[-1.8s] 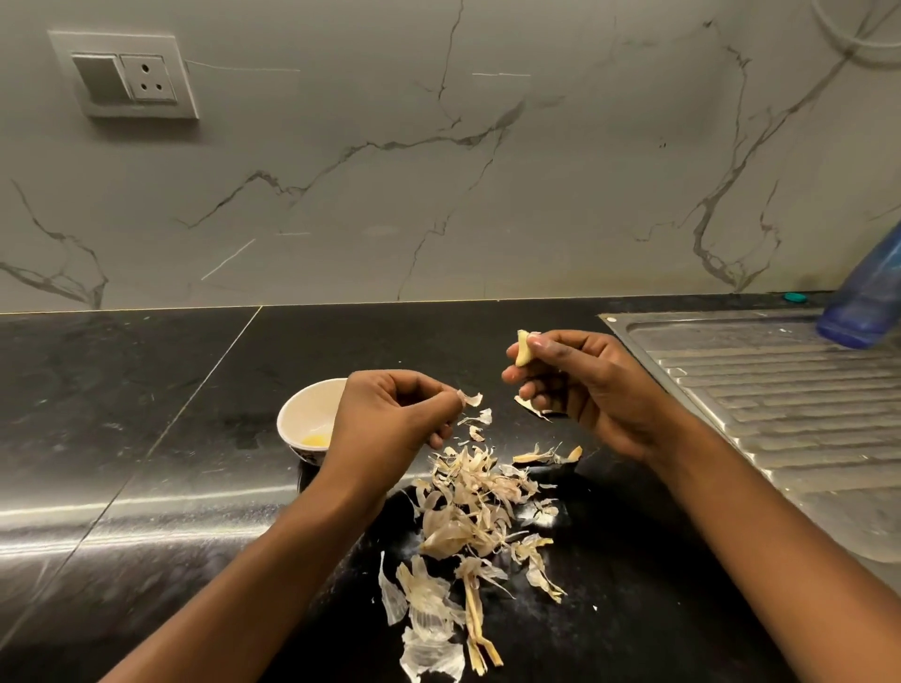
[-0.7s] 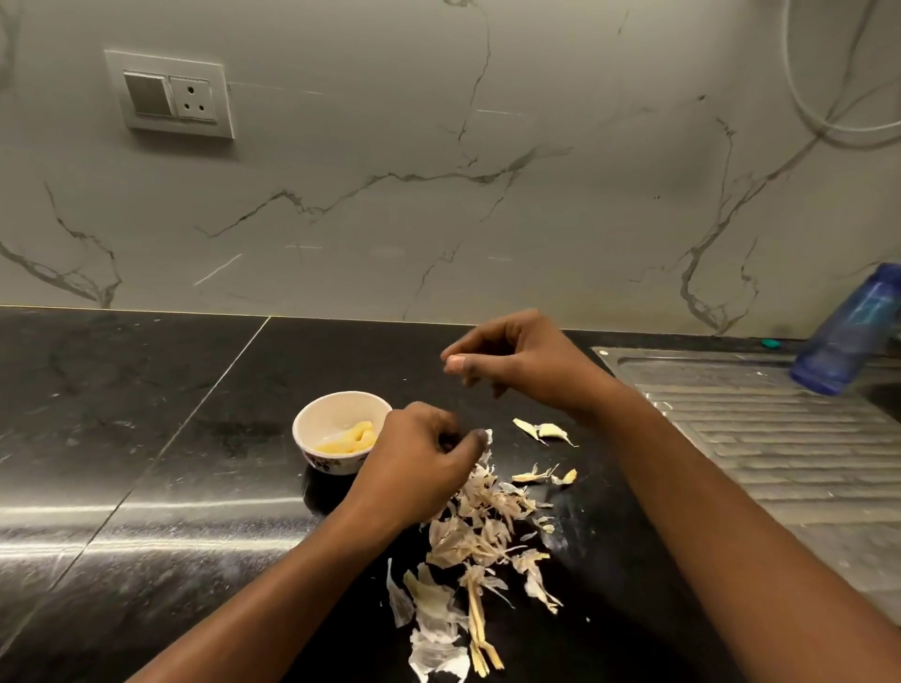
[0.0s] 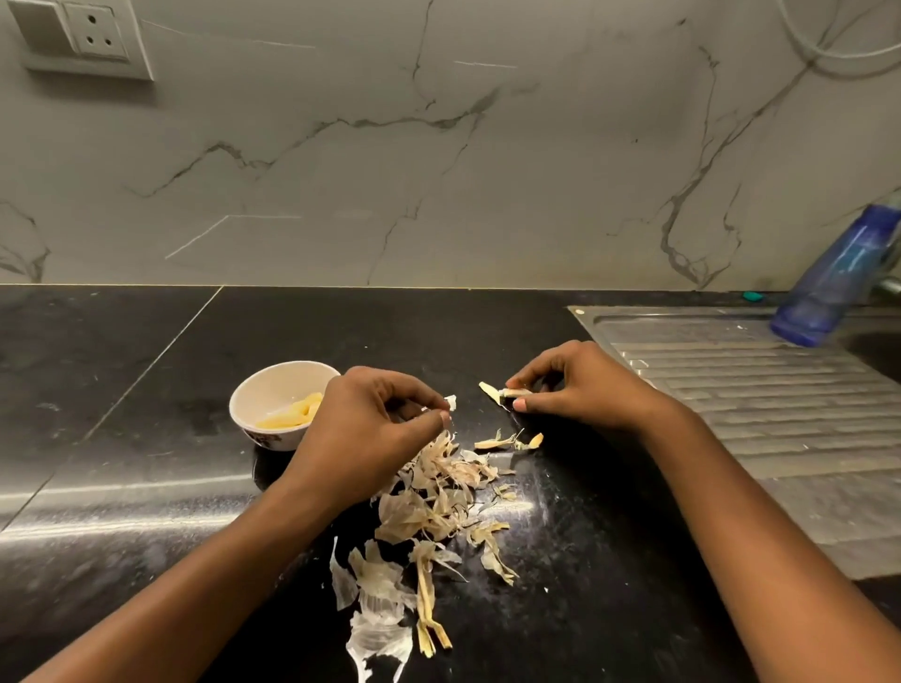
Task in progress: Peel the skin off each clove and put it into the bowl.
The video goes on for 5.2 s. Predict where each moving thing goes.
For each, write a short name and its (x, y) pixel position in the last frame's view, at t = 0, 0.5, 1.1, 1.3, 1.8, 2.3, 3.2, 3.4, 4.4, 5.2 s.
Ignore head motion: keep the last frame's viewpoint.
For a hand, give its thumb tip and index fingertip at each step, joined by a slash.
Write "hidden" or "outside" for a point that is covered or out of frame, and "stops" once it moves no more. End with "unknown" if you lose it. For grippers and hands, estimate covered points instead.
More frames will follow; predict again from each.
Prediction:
garlic clove with pointed tip: (515, 394) (490, 375) (451, 383) (452, 386) (450, 388) (441, 394) (435, 396) (440, 393) (440, 392) (445, 383)
left hand: (444, 414)/(450, 408) (447, 402)/(446, 411) (437, 399)/(441, 396) (438, 401)/(443, 398) (435, 400)/(441, 397) (428, 394)/(433, 399) (422, 402)/(430, 413) (421, 397)/(428, 406) (426, 399)/(426, 408) (431, 397)/(435, 394)
right hand: (515, 402)/(510, 392) (496, 384)/(490, 367) (457, 402)/(451, 372) (455, 408)/(455, 380) (452, 411)/(451, 379) (458, 398)/(448, 378) (451, 401)/(442, 383) (460, 395)/(444, 380) (451, 405)/(438, 376) (459, 398)/(444, 373)

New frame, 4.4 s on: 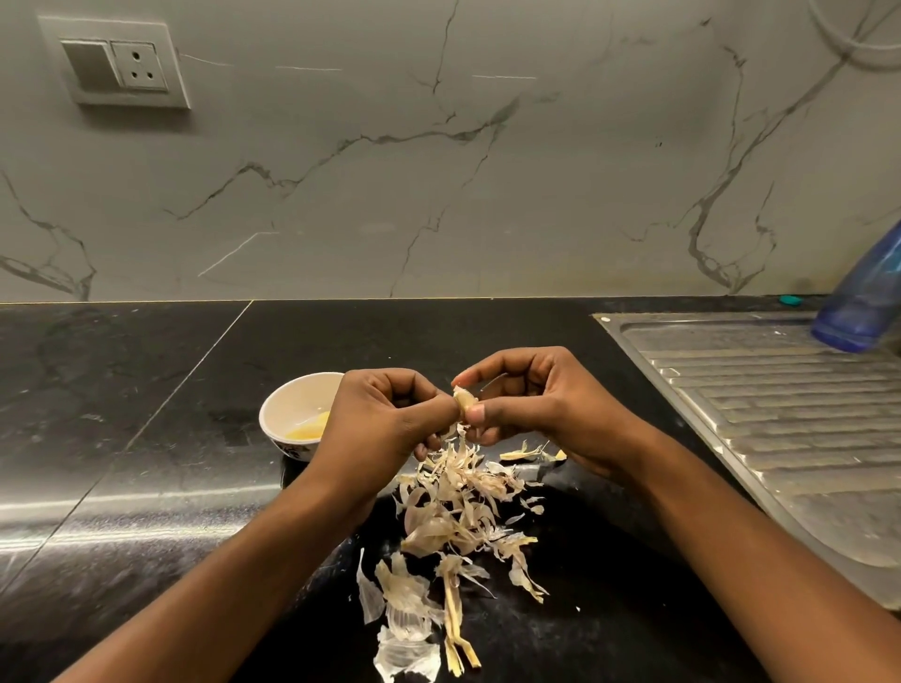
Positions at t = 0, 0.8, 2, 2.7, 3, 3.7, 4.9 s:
garlic clove with pointed tip: (465, 401) (470, 393) (484, 382) (457, 406) (453, 403) (463, 385) (471, 383)
left hand: (451, 409)/(451, 418) (456, 407)/(460, 404) (443, 398)/(447, 398) (459, 407)/(460, 410) (456, 399)/(453, 408) (453, 397)/(459, 395) (439, 395)/(448, 398)
right hand: (475, 414)/(463, 385) (484, 407)/(469, 383) (494, 378)/(472, 373) (468, 410)/(460, 397) (462, 408)/(456, 392) (477, 392)/(470, 371) (483, 381)/(459, 363)

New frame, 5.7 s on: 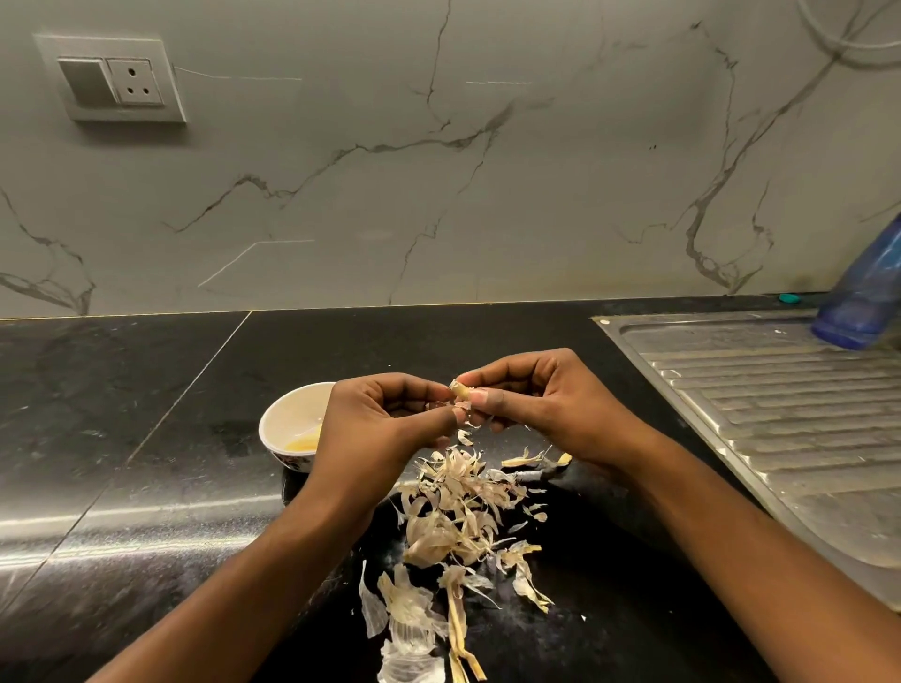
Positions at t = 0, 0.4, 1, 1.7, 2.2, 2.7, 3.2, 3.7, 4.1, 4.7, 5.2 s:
garlic clove with pointed tip: (463, 391) (464, 387) (456, 396) (461, 390) (459, 371) (464, 382) stops
left hand: (457, 418)/(452, 398) (447, 403)/(452, 394) (456, 409)/(448, 383) (448, 400)/(448, 382) (439, 386)/(448, 371) (452, 403)/(454, 382) stops
right hand: (481, 399)/(463, 383) (482, 393)/(468, 376) (474, 404)/(466, 385) (476, 385)/(472, 396) (488, 373)/(477, 373) (476, 390)/(472, 381) (477, 388)/(475, 384) (474, 391)/(474, 386) stops

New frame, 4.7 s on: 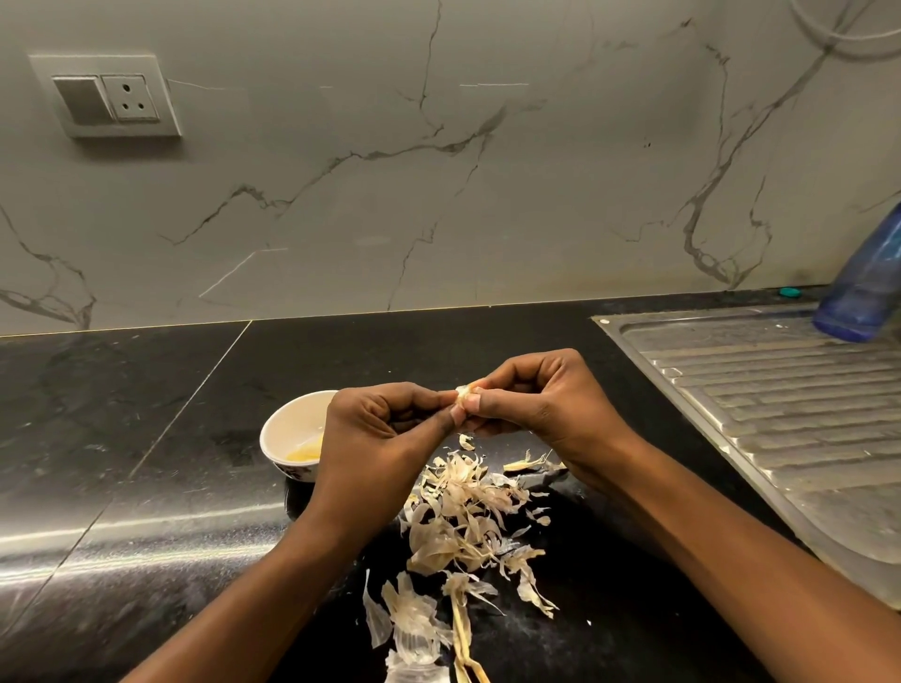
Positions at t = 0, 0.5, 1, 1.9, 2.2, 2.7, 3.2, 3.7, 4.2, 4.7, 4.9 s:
left hand: (458, 418)/(460, 398) (455, 414)/(457, 392) (456, 412)/(460, 395) (454, 411)/(457, 394) (458, 416)/(464, 404) (454, 410)/(451, 388) (462, 422)/(461, 402) (445, 399)/(476, 388) (446, 402)/(464, 386) (460, 420)/(465, 390) (465, 420)/(467, 389)
right hand: (472, 403)/(473, 397) (472, 403)/(468, 397) (473, 399)/(471, 397) (469, 397)/(465, 394) (468, 400)/(465, 398) (476, 391)/(469, 383) (477, 395)/(477, 394) (487, 380)/(478, 384) (486, 386)/(475, 377) (483, 392)/(477, 391) (475, 398)/(469, 399)

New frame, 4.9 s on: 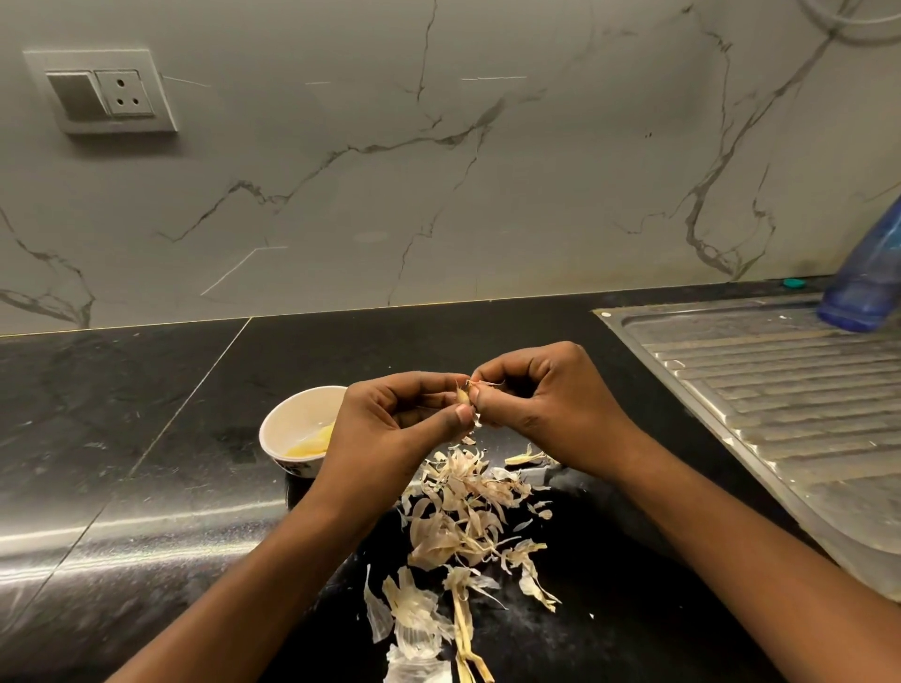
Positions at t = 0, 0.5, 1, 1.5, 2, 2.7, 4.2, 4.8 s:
garlic clove with pointed tip: (463, 396) (441, 378) (437, 372) (449, 375) (463, 388) (462, 386) (463, 395) (458, 388)
left hand: (465, 414)/(467, 383) (434, 394)/(440, 364) (427, 387)/(434, 351) (434, 388)/(446, 359) (455, 404)/(464, 373) (452, 405)/(460, 369) (455, 404)/(460, 383) (457, 409)/(454, 378)
right hand: (475, 391)/(469, 393) (481, 392)/(476, 395) (499, 387)/(487, 395) (493, 376)/(482, 381) (477, 400)/(471, 393) (477, 391)/(475, 393) (475, 398)/(474, 398) (475, 383)/(475, 389)

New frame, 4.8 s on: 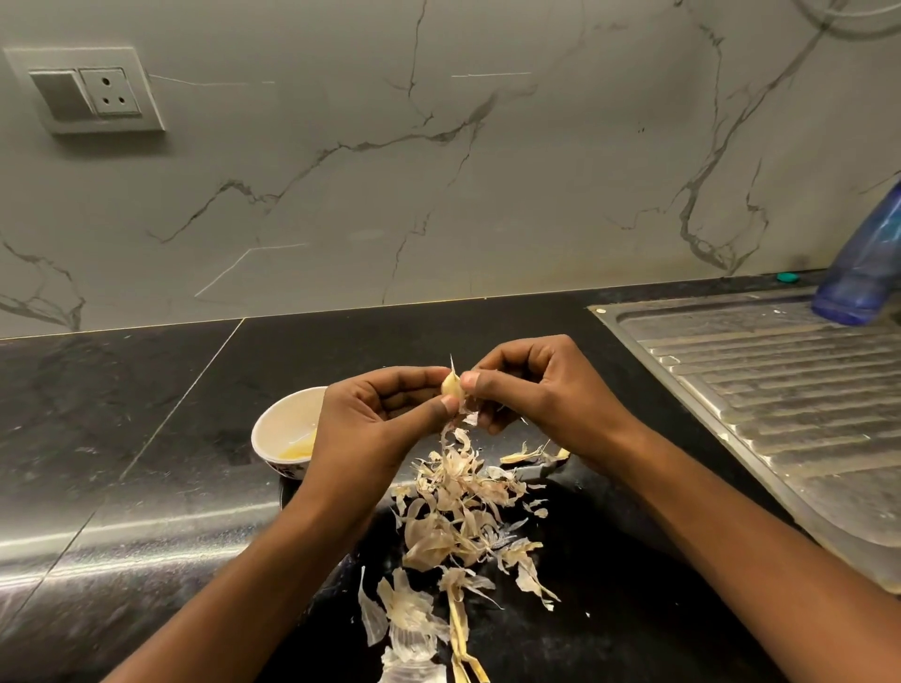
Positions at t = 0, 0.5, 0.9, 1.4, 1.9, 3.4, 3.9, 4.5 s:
left hand: (451, 408)/(447, 377) (445, 403)/(451, 378) (436, 397)/(450, 374) (440, 397)/(442, 376) (431, 390)/(445, 373) (435, 393)/(446, 383) (440, 392)/(449, 382) (443, 401)/(451, 390)
right hand: (469, 382)/(469, 388) (464, 385)/(456, 388) (474, 377)/(465, 381) (473, 383)/(466, 377) (471, 377)/(459, 378) (462, 407)/(461, 394) (465, 404)/(462, 401) (467, 402)/(470, 406)

